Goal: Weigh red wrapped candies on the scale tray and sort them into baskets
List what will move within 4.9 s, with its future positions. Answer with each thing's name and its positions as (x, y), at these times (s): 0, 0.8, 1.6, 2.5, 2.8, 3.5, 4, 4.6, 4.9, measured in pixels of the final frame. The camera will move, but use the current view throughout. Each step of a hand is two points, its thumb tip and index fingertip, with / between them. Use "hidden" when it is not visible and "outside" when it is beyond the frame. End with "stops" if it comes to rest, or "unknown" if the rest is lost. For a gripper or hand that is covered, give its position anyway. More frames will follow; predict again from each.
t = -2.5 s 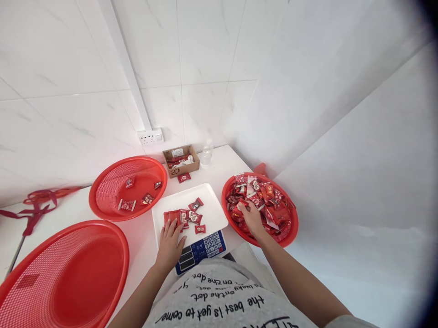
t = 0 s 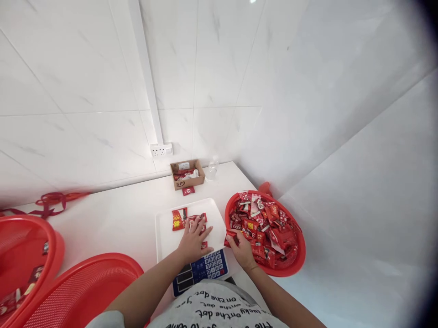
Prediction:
large red packet with yellow print: (179, 219) (175, 216) (177, 219) (178, 213) (166, 212) (135, 208) stops
red and white bar candy: (189, 229) (189, 229) (189, 229) (190, 220) (183, 220) (149, 207) stops
dark red candy with white label: hidden (197, 220) (202, 222) (202, 222) (202, 222) (202, 222) (208, 226) hidden hidden
dark red wrapped candy: (203, 218) (203, 218) (203, 218) (203, 218) (203, 218) (197, 211) hidden hidden hidden
red candy with round white emblem: (231, 238) (230, 238) (230, 239) (230, 239) (229, 239) (229, 238) (229, 238) (229, 238) (216, 231)
left hand: (211, 247)/(212, 226) (199, 224)/(195, 208) (144, 255)/(138, 241) (192, 224)/(188, 212) (181, 225)/(184, 219) (206, 246)/(208, 217) (209, 233)/(208, 223) (153, 207)/(142, 199) (168, 226)/(161, 214)
right hand: (229, 235)/(228, 232) (229, 236)/(228, 232) (228, 236)/(227, 233) (228, 237)/(226, 234) (228, 237)/(226, 234) (227, 238)/(226, 234) (227, 238)/(225, 234) (227, 239)/(225, 234) (213, 232)/(212, 223)

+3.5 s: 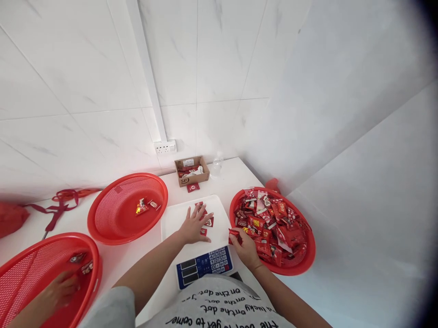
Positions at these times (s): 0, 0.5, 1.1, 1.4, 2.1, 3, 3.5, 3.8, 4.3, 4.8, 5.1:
red candy with round white emblem: (233, 235) (234, 235) (233, 235) (220, 228) (202, 215) stops
maroon candy with white lettering: hidden hidden hidden hidden hidden hidden hidden hidden hidden (257, 222) (232, 215)
left hand: (210, 242)/(212, 213) (214, 230)/(212, 219) (158, 203)/(148, 196) (173, 222)/(166, 210) (209, 226)/(205, 212) unknown
right hand: (232, 235)/(230, 231) (231, 235)/(230, 231) (232, 236)/(230, 231) (217, 229)/(216, 220) (239, 225)/(241, 219) (239, 230)/(238, 224) (239, 230)/(238, 225) unknown

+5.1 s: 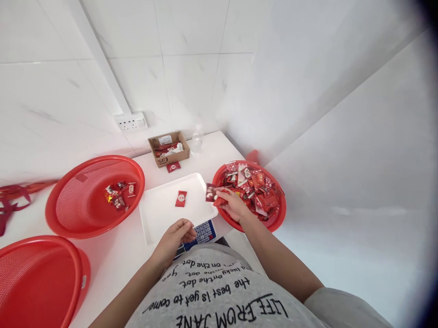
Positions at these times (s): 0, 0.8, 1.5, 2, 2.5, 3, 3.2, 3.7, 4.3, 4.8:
maroon candy with white lettering: (211, 193) (189, 204) stops
large red packet with yellow print: (221, 197) (201, 207) (184, 221) (187, 222) (190, 222) (181, 214) (168, 213) (164, 217) stops
left hand: (192, 222)/(193, 229) (189, 232)/(190, 229) (186, 229)/(185, 208) (187, 222)/(188, 219) (186, 220)/(190, 218) (181, 219)/(182, 225) (168, 214)/(157, 203) (194, 213)/(187, 195) (193, 213)/(192, 199) (191, 211)/(188, 197)
right hand: (217, 193)/(217, 192) (203, 200)/(203, 202) (191, 214)/(189, 210) (190, 218)/(188, 222) (192, 224)/(187, 224) (197, 219)/(197, 222) (215, 210)/(212, 208) (217, 216)/(219, 203) (218, 219)/(219, 202) (225, 212)/(224, 200)

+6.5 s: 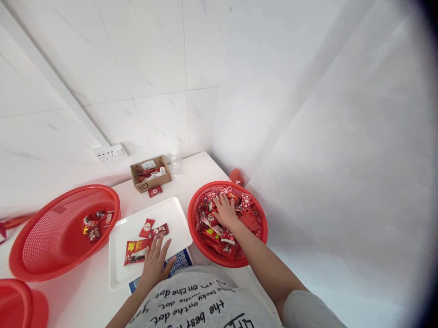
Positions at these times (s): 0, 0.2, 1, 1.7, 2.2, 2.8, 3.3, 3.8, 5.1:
large red packet with yellow print: (137, 251) (137, 251) (137, 251) (137, 251) (137, 251) (137, 251) (137, 251) (137, 251) (140, 228)
red candy with white dot pattern: hidden hidden (210, 201) (136, 259) (136, 259) (136, 259) (136, 259) hidden (154, 231)
red candy with white logo: hidden hidden hidden hidden hidden hidden (181, 224) (158, 256) (150, 258)
left hand: (170, 256)/(170, 239) (169, 259)/(168, 243) (163, 265)/(163, 249) (149, 277)/(151, 254) (159, 264)/(162, 244) (140, 275)/(144, 260) (146, 276)/(148, 260) (160, 255)/(157, 235) (159, 241)/(163, 227)
right hand: (214, 213)/(214, 199) (209, 210)/(208, 195) (209, 204)/(210, 201) (173, 231)/(175, 221) (194, 238)/(195, 233) (194, 223)/(193, 222) (176, 238)/(177, 222) (188, 243)/(192, 228) (187, 245)/(193, 231)

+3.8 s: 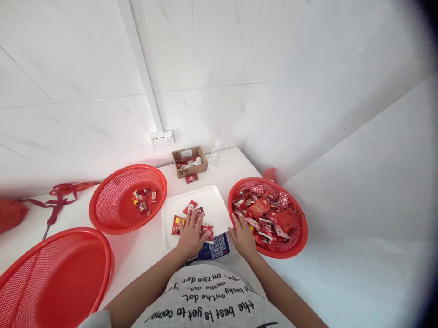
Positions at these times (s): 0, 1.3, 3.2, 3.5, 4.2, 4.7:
large red packet with yellow print: (179, 225) (186, 206) (195, 207) stops
red candy with white dot pattern: hidden (203, 210) (185, 214) stops
red candy with white logo: (206, 232) (196, 233) (179, 227) stops
left hand: (208, 231)/(203, 214) (205, 219)/(207, 208) unknown

